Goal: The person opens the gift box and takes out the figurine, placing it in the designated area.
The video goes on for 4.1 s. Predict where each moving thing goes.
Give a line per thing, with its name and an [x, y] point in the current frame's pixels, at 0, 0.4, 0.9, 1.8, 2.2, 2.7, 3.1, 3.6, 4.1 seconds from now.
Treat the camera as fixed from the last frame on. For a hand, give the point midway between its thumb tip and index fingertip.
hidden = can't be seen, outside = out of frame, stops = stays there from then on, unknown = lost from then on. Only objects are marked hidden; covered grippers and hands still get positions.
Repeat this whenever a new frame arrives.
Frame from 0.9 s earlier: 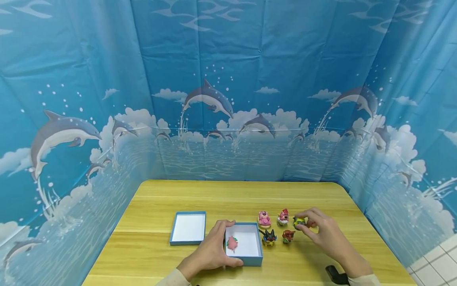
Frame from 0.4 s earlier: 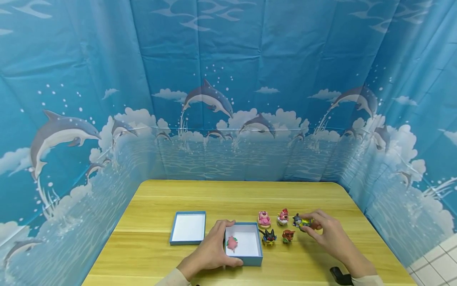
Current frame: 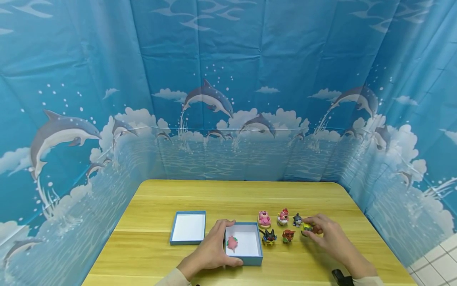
yellow-green figurine: [307, 228] [306, 231] [305, 235] [303, 237] stops
right hand: [309, 227] [308, 232] [306, 236] [306, 237] [307, 239] [307, 239] [306, 237] [306, 231] [301, 228]

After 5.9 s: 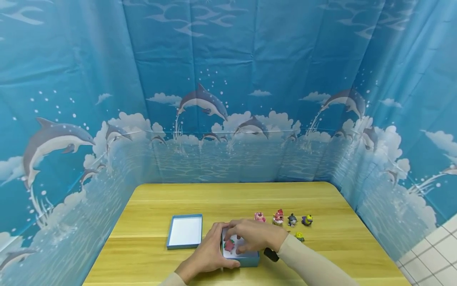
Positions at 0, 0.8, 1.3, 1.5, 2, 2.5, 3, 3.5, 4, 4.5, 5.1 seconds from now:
pink figurine with green trim: [228, 245] [229, 245] [231, 244] [232, 242] [233, 241] [235, 238] [239, 235] [243, 233] [251, 230] [262, 225] [278, 221]
right hand: [237, 248] [238, 252] [238, 250] [239, 248] [238, 244] [237, 238] [241, 234] [246, 231] [255, 228] [265, 224] [282, 220]

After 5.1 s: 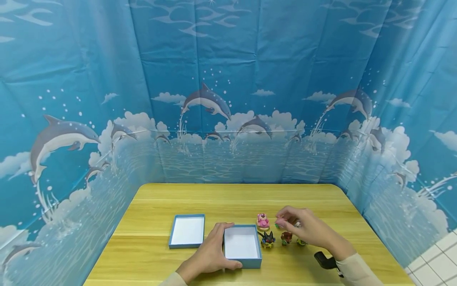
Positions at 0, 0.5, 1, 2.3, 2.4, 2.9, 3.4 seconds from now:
pink figurine with green trim: [281, 222] [291, 219] [301, 221] [319, 238] stops
right hand: [284, 222] [296, 219] [304, 219] [322, 238] stops

